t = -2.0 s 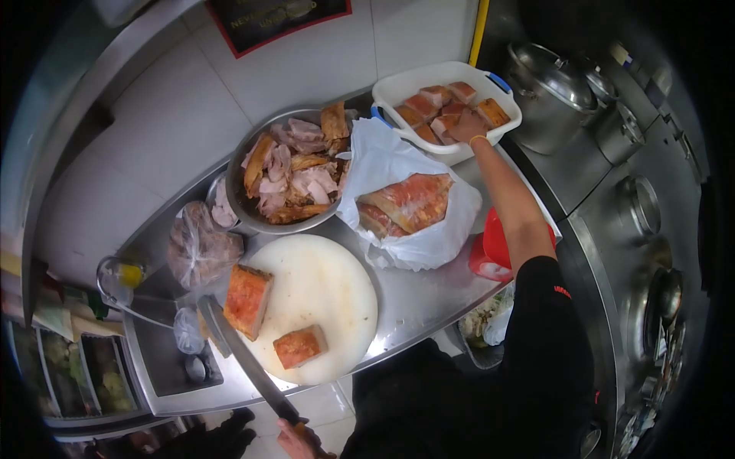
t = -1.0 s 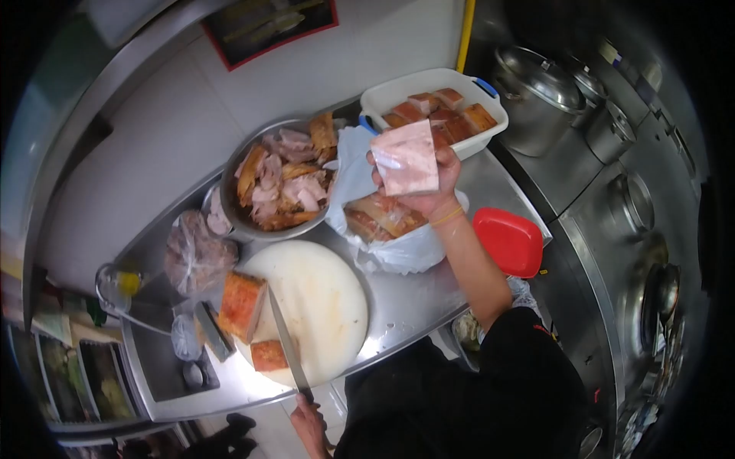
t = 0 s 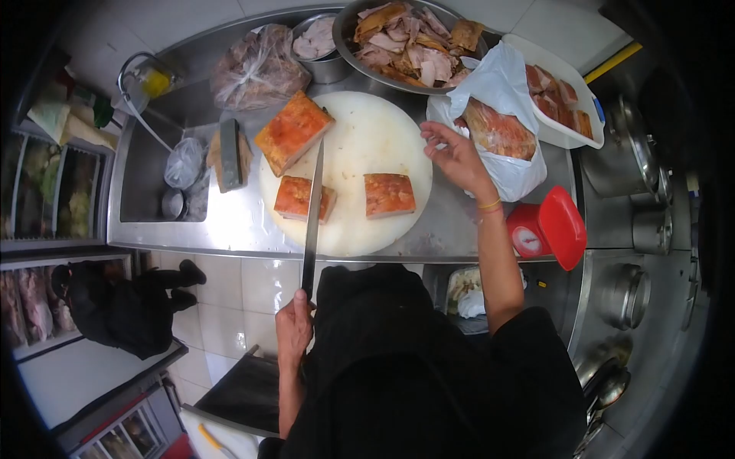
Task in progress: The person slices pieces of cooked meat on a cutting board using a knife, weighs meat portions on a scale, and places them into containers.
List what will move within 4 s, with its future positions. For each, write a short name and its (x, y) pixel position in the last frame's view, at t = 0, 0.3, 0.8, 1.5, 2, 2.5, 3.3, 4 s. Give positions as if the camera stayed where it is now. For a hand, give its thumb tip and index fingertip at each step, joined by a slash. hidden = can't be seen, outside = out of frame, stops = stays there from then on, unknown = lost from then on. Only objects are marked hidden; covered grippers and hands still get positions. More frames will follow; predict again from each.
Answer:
large knife with yellow handle: (311, 239) (312, 237) (324, 232) (324, 230) (319, 228) (325, 228) (341, 236) (344, 236)
square piece of roast pork belly: (389, 194) (384, 195) (382, 199) (388, 194) (379, 193) (369, 196) (368, 197) (366, 190)
left hand: (298, 289)/(313, 313) (299, 287)/(315, 312) (310, 287)/(319, 310) (307, 286)/(319, 306) (307, 284)/(319, 306) (310, 282)/(323, 307) (323, 286)/(327, 308) (332, 288)/(333, 313)
right hand: (419, 160)/(422, 126) (388, 217)/(383, 179) (375, 225)/(386, 185) (387, 198)/(388, 177) (379, 212)/(362, 177) (370, 194)/(368, 171) (379, 170)/(383, 183) (362, 192)/(369, 166)

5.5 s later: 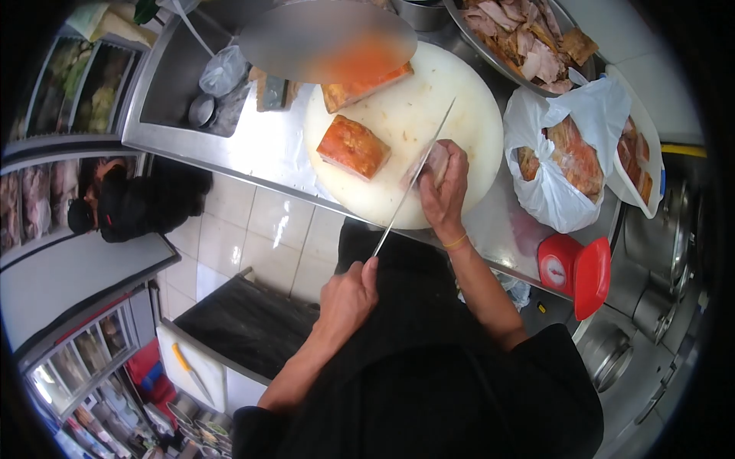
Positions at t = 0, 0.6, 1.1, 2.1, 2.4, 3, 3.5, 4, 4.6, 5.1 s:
large knife with yellow handle: (399, 209) (408, 188) (410, 180) (382, 221) (384, 216) (352, 195) (339, 163) (357, 153) (294, 172) (272, 186)
square piece of roast pork belly: (430, 166) (430, 165) (431, 166) (427, 173) (427, 173) (422, 176) (522, 144) (624, 158) hidden hidden
thin pale pork slice: hidden hidden hidden (393, 154) (412, 125) hidden hidden hidden hidden hidden
left hand: (374, 260)/(363, 279) (385, 227)/(376, 252) (386, 220)/(377, 246) (358, 263)/(346, 290) (347, 271)/(339, 295) (323, 253)/(326, 277) (323, 231)/(336, 255) (350, 215)/(359, 250) (291, 227)/(319, 253) (260, 246)/(284, 263)
right hand: (425, 168)/(440, 144) (427, 165)/(441, 143) (427, 165)/(440, 143) (397, 164)/(385, 143) (410, 130)/(411, 113) (435, 191)/(416, 171) (519, 151)/(512, 126) (627, 150)/(629, 148) (473, 132)/(486, 68) (349, 159)/(356, 120)

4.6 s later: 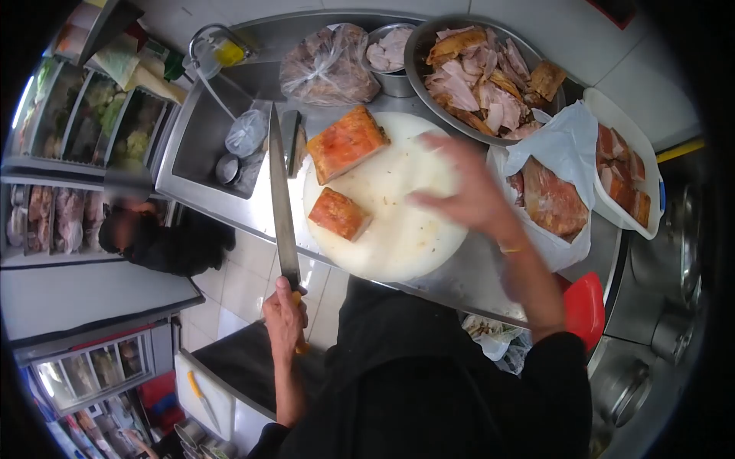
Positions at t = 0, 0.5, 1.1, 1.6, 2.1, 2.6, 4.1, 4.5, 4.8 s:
large knife with yellow handle: (285, 235) (287, 240) (300, 261) (331, 256) (346, 274) (338, 250) hidden (356, 210) (356, 210)
small block of roast pork belly: (339, 215) (334, 209) (402, 223) (395, 220) (392, 221) (400, 229) stops
metal colander of meat trimmings: (482, 79) (482, 79) (482, 79) (482, 79) (482, 79) (482, 79) (499, 93) (594, 153) (612, 169)
left hand: (280, 276)/(306, 298) (263, 290)/(284, 306) (263, 292)/(269, 305) (300, 301)/(306, 314) (316, 319)/(319, 335) (320, 294)/(309, 306) (447, 132)/(449, 128) (563, 174)/(561, 171) (580, 182)/(580, 183)
right hand: (416, 197)/(423, 139) (337, 223)/(342, 190) (401, 233)/(400, 202) (391, 232)/(396, 207) (393, 236)/(393, 202) (428, 181)/(433, 173) (500, 163)/(498, 163) (587, 223)/(584, 218) (596, 227)/(594, 220)

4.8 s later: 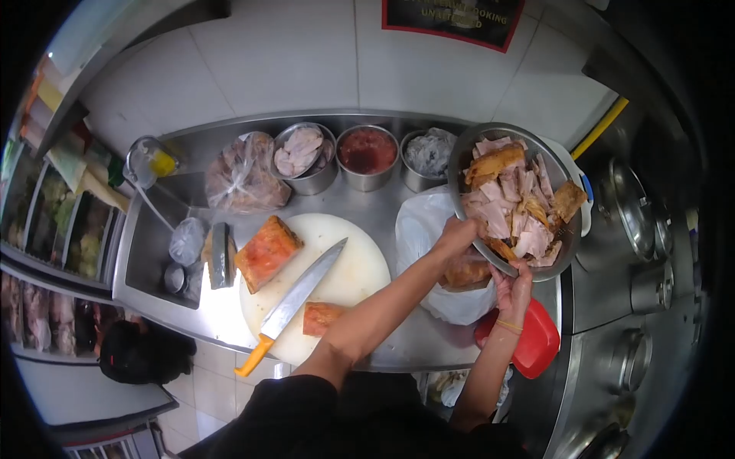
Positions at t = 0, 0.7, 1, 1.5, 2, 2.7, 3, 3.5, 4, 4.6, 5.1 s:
metal colander of meat trimmings: (516, 201) (517, 191) (519, 186) (523, 176) (518, 183) (502, 170) (494, 158) (505, 153) (499, 154) (500, 158) (492, 161)
left hand: (482, 229)/(484, 229) (380, 286)/(386, 267) (283, 335)/(293, 321) (249, 354)/(256, 339) (231, 352)/(238, 340) (240, 344)/(236, 333) (235, 349)/(233, 341) (239, 353)/(237, 345) (237, 353)/(232, 345) (237, 350)/(229, 343) (229, 347)/(223, 341)
right hand: (514, 259)/(511, 253) (514, 241)/(503, 236) (518, 228)/(511, 221) (526, 215)/(517, 211) (510, 236)/(501, 232) (520, 223)/(506, 222) (516, 210)/(499, 207) (515, 195)/(495, 189) (511, 196)/(494, 192) (517, 206)/(503, 197) (506, 209)/(499, 206)

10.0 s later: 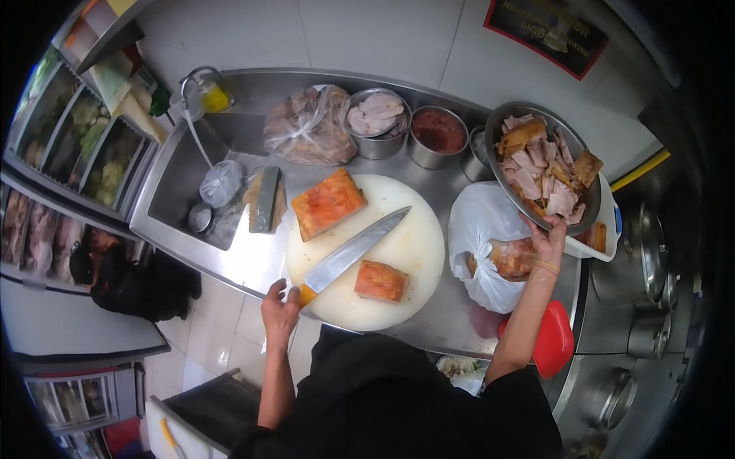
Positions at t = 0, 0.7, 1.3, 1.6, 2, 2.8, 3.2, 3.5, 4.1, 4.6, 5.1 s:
large knife with yellow handle: (343, 257) (343, 257) (343, 257) (344, 253) (334, 267) (311, 294) (302, 294) (301, 296) (295, 304) (290, 299) (291, 287)
small block of roast pork belly: (381, 281) (381, 281) (381, 281) (381, 281) (379, 281) (374, 273) (373, 285) (371, 278) (358, 276) (366, 281) (486, 295)
metal colander of meat trimmings: (543, 168) (454, 137) stops
left hand: (294, 290)/(283, 282) (289, 292)/(279, 285) (310, 298)/(296, 286) (315, 297)/(299, 284) (314, 307)/(299, 296) (286, 326)/(275, 329) (262, 329)/(257, 345) (262, 331)/(259, 352) (269, 339)/(268, 356) (270, 336)/(264, 354) (268, 328)/(260, 346)
right hand: (544, 214)/(539, 211) (478, 182)/(474, 178) (491, 195)/(483, 193) (491, 205)/(490, 202) (388, 294)/(397, 246) (374, 287)/(369, 260) (361, 317)/(392, 287) (366, 280)/(378, 263) (344, 293)/(355, 255) (362, 303)/(365, 269) (475, 317)/(500, 296)

